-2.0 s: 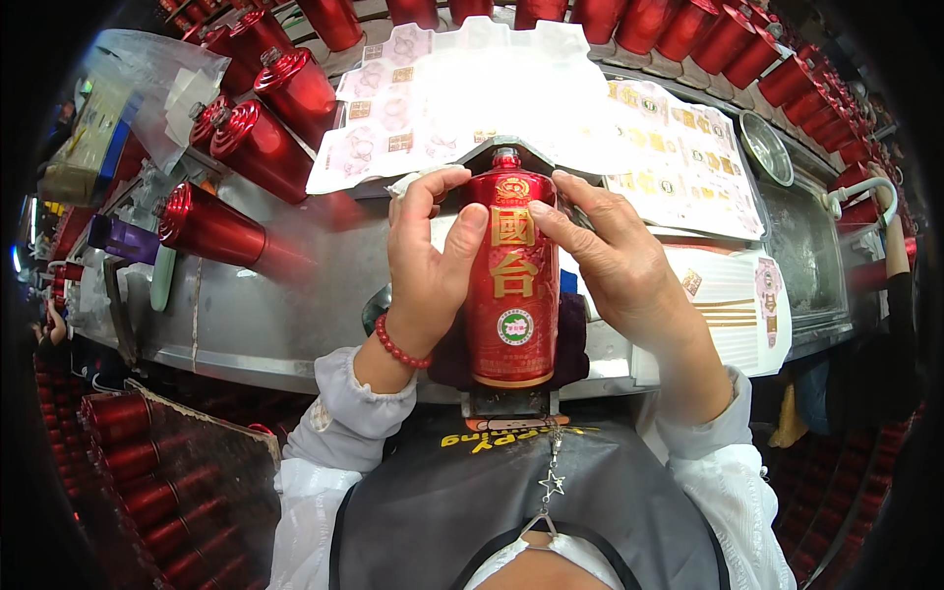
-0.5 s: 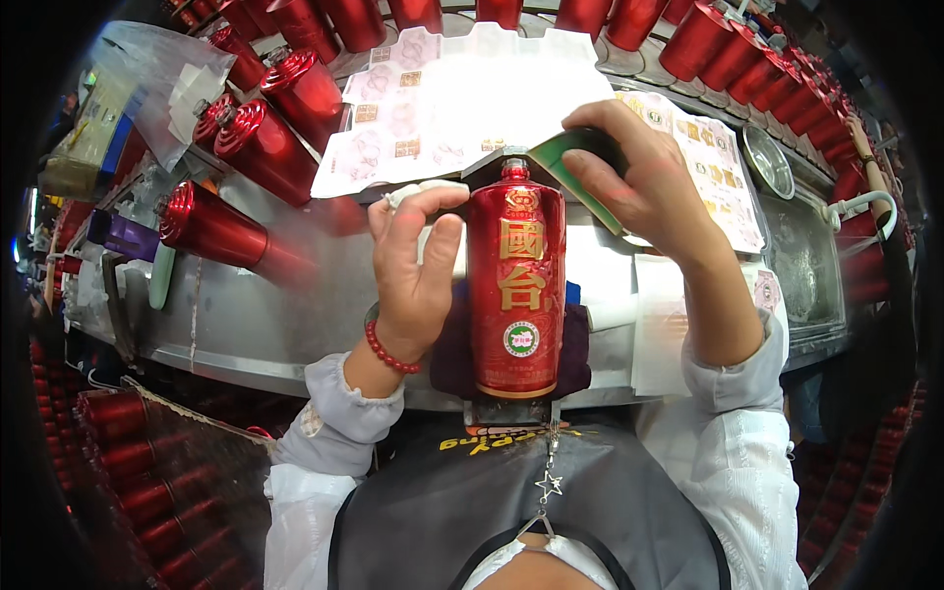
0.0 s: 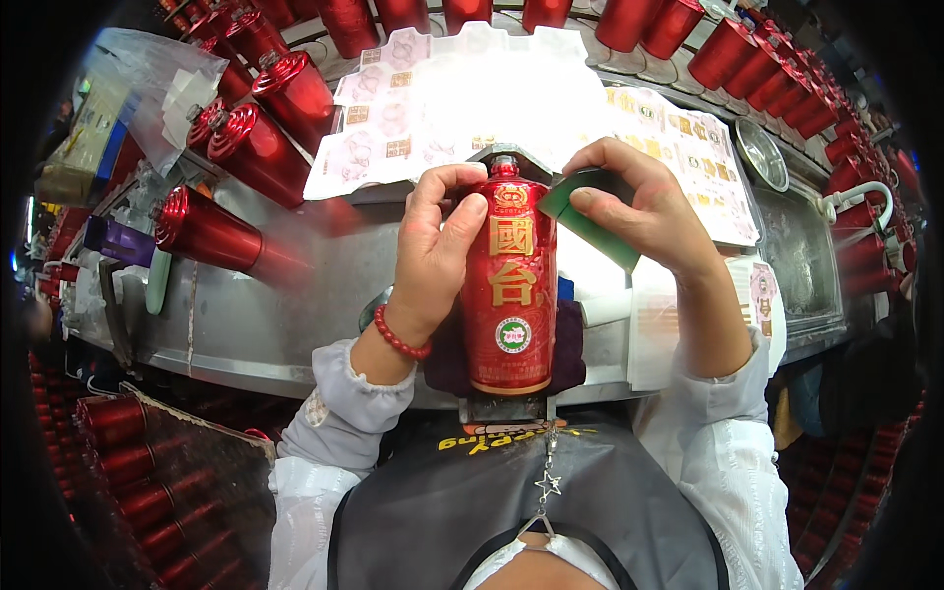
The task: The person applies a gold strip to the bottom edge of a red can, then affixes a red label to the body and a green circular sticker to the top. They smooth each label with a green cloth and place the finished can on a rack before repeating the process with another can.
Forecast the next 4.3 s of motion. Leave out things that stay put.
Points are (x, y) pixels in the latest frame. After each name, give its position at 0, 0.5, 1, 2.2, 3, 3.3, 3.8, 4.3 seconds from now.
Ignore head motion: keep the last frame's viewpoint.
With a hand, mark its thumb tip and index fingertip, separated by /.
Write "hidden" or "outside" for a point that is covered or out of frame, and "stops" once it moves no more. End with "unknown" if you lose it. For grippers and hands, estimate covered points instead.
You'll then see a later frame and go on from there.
green smoothing scraper: (590, 215) (592, 222) (573, 198) (550, 183) (515, 171) (534, 149) (557, 166) hidden
left hand: (478, 201)/(479, 178) (477, 189)/(487, 173) (487, 193)/(486, 186) (486, 264)/(466, 226) (515, 278)/(501, 249) (497, 267)/(489, 240) (536, 295)/(538, 254) (445, 286)/(447, 246)
right hand: (575, 201)/(566, 177) (577, 206)/(567, 187) (566, 179)/(551, 156) (517, 195)/(533, 183) (515, 168)/(501, 133) (519, 148)/(520, 122) (545, 163)/(542, 138) (515, 230)/(499, 207)

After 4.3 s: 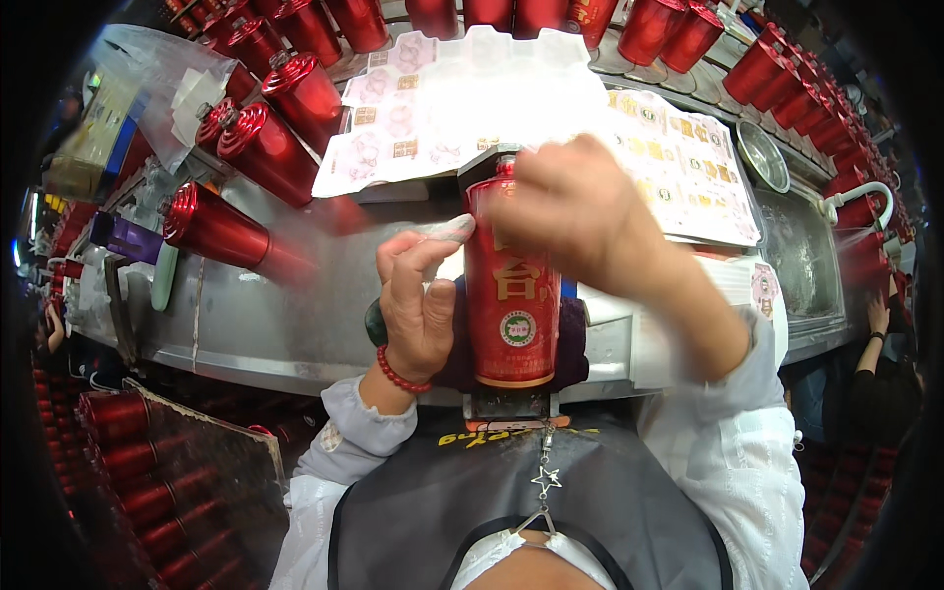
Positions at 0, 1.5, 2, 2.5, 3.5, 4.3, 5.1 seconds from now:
green smoothing scraper: hidden (529, 375) (559, 337) (566, 336) (572, 354) stops
left hand: (450, 281)/(452, 243) (516, 383)/(484, 320) (502, 385)/(480, 325) (513, 389)/(481, 318) (475, 316)/(464, 264) (481, 320)/(468, 260) (459, 316)/(463, 290)
right hand: (519, 227)/(503, 204) (524, 374)/(530, 349) (554, 323)/(564, 308) (558, 318)/(564, 305) (566, 338)/(570, 326) stops

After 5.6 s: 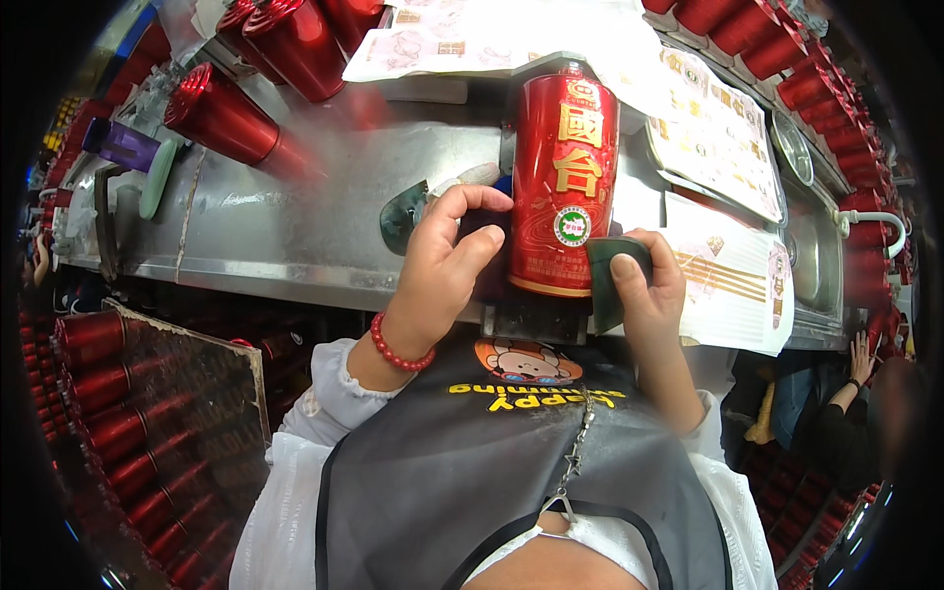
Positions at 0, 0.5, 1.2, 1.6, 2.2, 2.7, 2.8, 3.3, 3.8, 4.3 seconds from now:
green smoothing scraper: (614, 276) (614, 276) (610, 277) (607, 275) (566, 301) (609, 218) (608, 219) (618, 218) (617, 140) hidden
left hand: (492, 232)/(505, 204) (507, 215)/(503, 214) (538, 278)/(534, 215) (560, 315)/(540, 223) (528, 311)/(536, 250) (561, 280)/(560, 180) (559, 270)/(563, 180) (581, 235)/(600, 176) (571, 142)/(570, 78) (547, 291)/(505, 171)
right hand: (610, 258)/(614, 246) (611, 258)/(615, 247) (607, 255)/(610, 248) (606, 254)/(608, 246) (580, 330)/(583, 304) (615, 192)/(604, 191) (614, 192)/(603, 192) (621, 194)/(612, 194) (607, 115)/(607, 106) (572, 189)/(585, 170)

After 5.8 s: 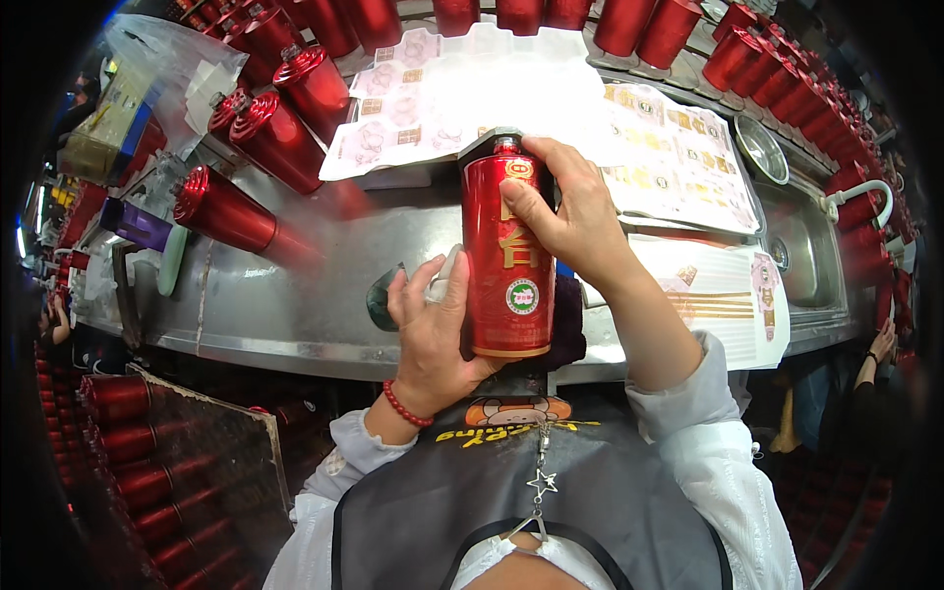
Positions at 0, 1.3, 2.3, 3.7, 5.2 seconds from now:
green smoothing scraper: hidden hidden (584, 195) (569, 260) (577, 238)
left hand: (518, 349)/(461, 253) (517, 352)/(455, 254) (510, 259)/(527, 186) (529, 311)/(533, 233) (493, 298)/(483, 227)
right hand: (505, 186)/(523, 142) (513, 209)/(518, 155) (564, 193)/(562, 159) (571, 241)/(570, 222) (555, 259)/(532, 218)

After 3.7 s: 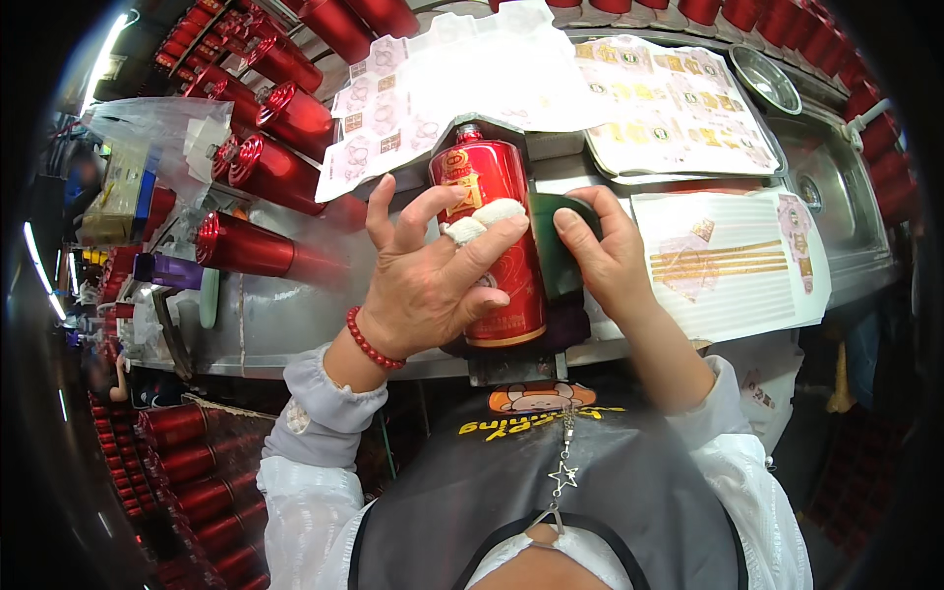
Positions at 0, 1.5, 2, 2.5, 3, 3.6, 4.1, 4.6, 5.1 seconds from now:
green smoothing scraper: (561, 236) (559, 212) (556, 224) (552, 238) (542, 291) (491, 334) (528, 283) (487, 375) (564, 294)
left hand: (510, 297)/(508, 216) (472, 290)/(459, 220) (512, 297)/(521, 230) (497, 321)/(499, 257) (516, 353)/(436, 256) (510, 324)/(447, 247) (531, 328)/(445, 239) (522, 327)/(452, 242) (494, 345)/(491, 307)
right hand: (558, 216)/(556, 196) (544, 238)/(502, 201) (575, 232)/(547, 190) (544, 224)/(550, 195) (534, 285)/(533, 260) (522, 333)/(509, 318) (511, 252)/(527, 240) (518, 396)/(502, 380) (554, 272)/(559, 268)

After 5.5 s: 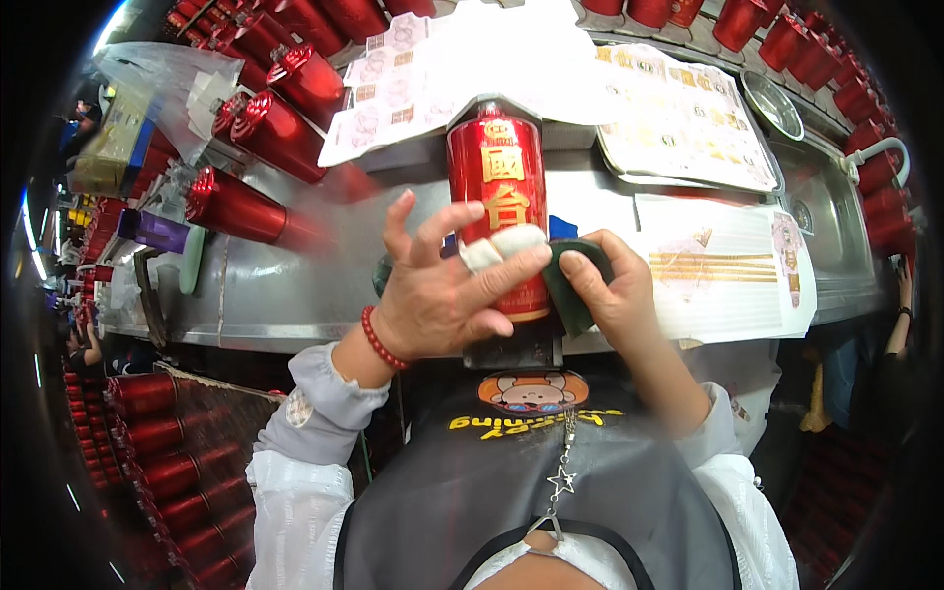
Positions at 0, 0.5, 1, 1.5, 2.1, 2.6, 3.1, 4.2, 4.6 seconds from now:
red bottle with gold characters: (500, 214) (501, 214) (502, 213) (507, 212) (499, 214) (503, 215) (500, 216) (528, 213) (216, 451)
green smoothing scraper: (574, 277) (564, 283) (562, 286) (556, 280) (563, 283) (564, 188) (509, 339) (588, 342) (498, 372)
left hand: (522, 329)/(538, 250) (520, 260)/(534, 204) (502, 229)/(516, 169) (491, 190)/(511, 137) (518, 311)/(534, 253) (472, 240)/(475, 171) (511, 305)/(453, 218) (496, 116)/(505, 125) (141, 462)/(141, 440)
right hand: (562, 258)/(563, 258) (554, 267)/(562, 261) (553, 269)/(560, 262) (547, 267)/(557, 260) (548, 268)/(556, 259) (541, 191)/(557, 168) (511, 330)/(524, 314) (587, 332)/(586, 314) (485, 374)/(496, 338)

